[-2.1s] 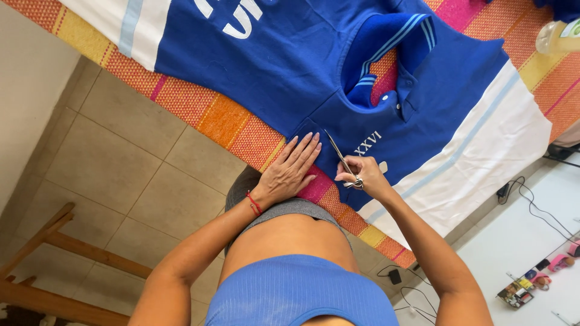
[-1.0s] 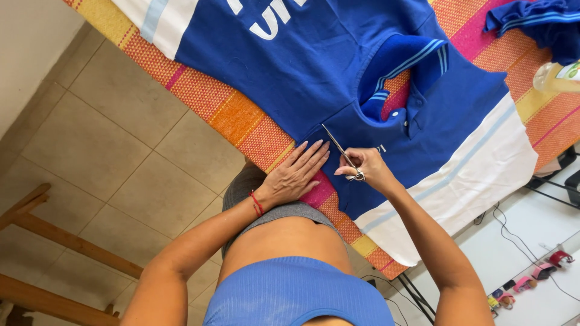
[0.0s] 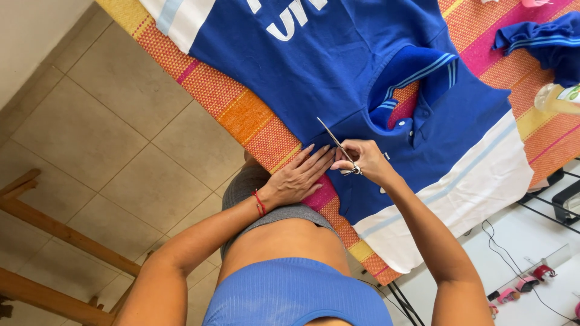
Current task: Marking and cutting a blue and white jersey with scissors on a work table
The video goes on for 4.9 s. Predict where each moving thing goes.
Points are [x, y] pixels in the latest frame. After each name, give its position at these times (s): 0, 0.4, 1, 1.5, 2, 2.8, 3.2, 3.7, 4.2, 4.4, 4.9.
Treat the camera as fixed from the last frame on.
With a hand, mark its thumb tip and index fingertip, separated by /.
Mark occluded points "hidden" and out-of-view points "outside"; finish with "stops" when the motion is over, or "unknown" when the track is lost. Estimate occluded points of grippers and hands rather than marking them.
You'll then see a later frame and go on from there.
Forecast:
silver scissors: [343, 149] [344, 150] [402, 218] stops
curved blue fabric strip: [336, 177] [336, 177] [336, 177] [342, 183] [344, 177] [338, 161] [308, 115] [292, 106] [268, 89] [256, 83] [290, 100]
blue and white jersey: [353, 74] [353, 74] [353, 74] [353, 74] [353, 74] [353, 74] [362, 58] [359, 58] [360, 64] stops
left hand: [323, 182]/[335, 159] [323, 183]/[336, 159] [334, 191]/[354, 177] [338, 200]/[360, 184] [313, 135]/[324, 134] [301, 154]/[326, 151] [297, 71]/[313, 93] [271, 86]/[279, 80] [238, 82]/[275, 61] [233, 83]/[272, 60] [254, 88]/[277, 67]
right hand: [331, 167]/[337, 161] [333, 169]/[339, 162] [392, 229]/[415, 219] [343, 199]/[359, 194] [304, 152]/[323, 142] [346, 189]/[352, 197] [288, 135]/[302, 128] [316, 117]/[327, 102] [262, 97]/[271, 90] [254, 88]/[262, 83] [318, 132]/[325, 136]

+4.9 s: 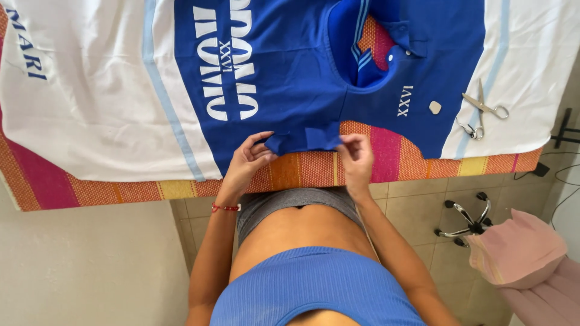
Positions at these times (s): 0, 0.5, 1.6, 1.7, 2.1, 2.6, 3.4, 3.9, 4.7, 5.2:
curved blue fabric strip: [297, 141] [309, 140] [307, 140] [306, 139] [307, 139] [302, 140] [290, 142] [274, 146] [289, 144] [291, 144]
left hand: [271, 160]/[270, 133] [266, 162]/[280, 142] [261, 152]/[270, 143] [262, 152]/[271, 145] [264, 156]/[265, 150] [256, 155]/[263, 153] [253, 159]/[244, 158] [202, 190]/[196, 183] [233, 170]/[231, 171] [239, 176]/[240, 173]
right hand: [335, 144]/[342, 140] [415, 149]/[426, 151] [332, 135]/[341, 124] [332, 135]/[343, 123] [331, 134]/[346, 121] [331, 133]/[346, 121] [329, 133]/[344, 122] [298, 142]/[305, 134] [240, 164]/[240, 163] [243, 169]/[244, 168]

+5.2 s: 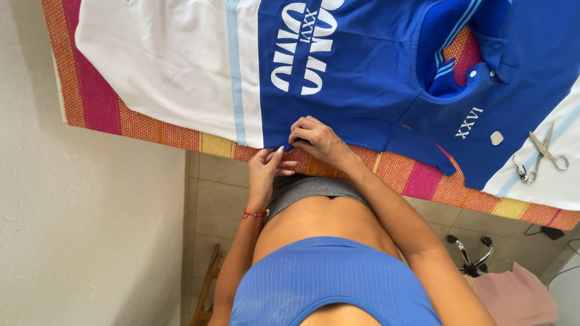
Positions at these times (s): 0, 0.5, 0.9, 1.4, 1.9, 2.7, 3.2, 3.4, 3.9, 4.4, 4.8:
silver scissors: [545, 151] [545, 151] [545, 151] [545, 151] [545, 151] [551, 153] [552, 140] [459, 156] [445, 146] [428, 140] [427, 141]
curved blue fabric strip: [344, 132] [345, 133] [359, 129] [335, 128] stops
left hand: [283, 149]/[283, 146] [286, 153]/[290, 146] [292, 151]/[292, 146] [337, 164]/[343, 137] [336, 167]/[346, 139] [378, 159]/[382, 136] [380, 179]/[358, 162] [385, 167]/[374, 151] [403, 131]/[405, 140] stops
right hand: [292, 143]/[294, 142] [294, 143]/[297, 141] [316, 140]/[315, 139] [356, 150]/[356, 134] [398, 150]/[391, 136] [543, 163]/[565, 159] [550, 152]/[541, 137] [485, 177]/[456, 151] [445, 166]/[443, 158] [425, 160]/[423, 151] [421, 158]/[423, 152]

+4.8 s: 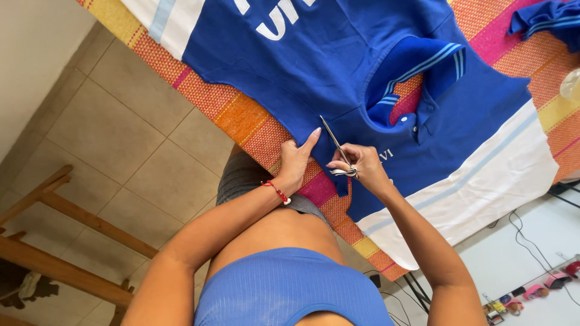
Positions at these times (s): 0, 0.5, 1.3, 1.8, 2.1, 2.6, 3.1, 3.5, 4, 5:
silver scissors: [341, 152] [338, 145] [334, 137] [329, 130] [328, 127] [321, 121] [313, 113] [309, 110] [307, 106] [297, 98]
left hand: [324, 126]/[321, 139] [318, 132]/[314, 148] [319, 131]/[310, 154] [319, 132]/[314, 153] [318, 134]/[315, 153] [319, 135]/[313, 157] [318, 137]/[313, 156] [318, 137]/[316, 153] [272, 129]/[275, 120] [274, 131]/[282, 113]
right hand: [328, 164]/[332, 160] [324, 161]/[329, 156] [322, 155]/[328, 151] [319, 150]/[324, 144] [318, 146]/[324, 141] [311, 140]/[317, 135] [304, 136]/[310, 130] [300, 130]/[306, 125] [299, 127]/[303, 119] [290, 124]/[294, 114]

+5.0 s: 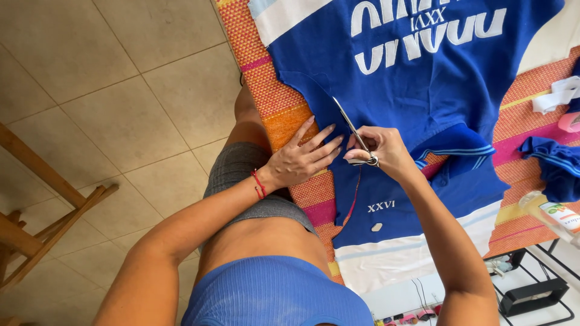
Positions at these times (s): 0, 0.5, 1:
silver scissors: [357, 135] [353, 127] [350, 116]
right hand: [343, 158]/[348, 149] [340, 150]/[346, 140] [338, 144]/[345, 132]

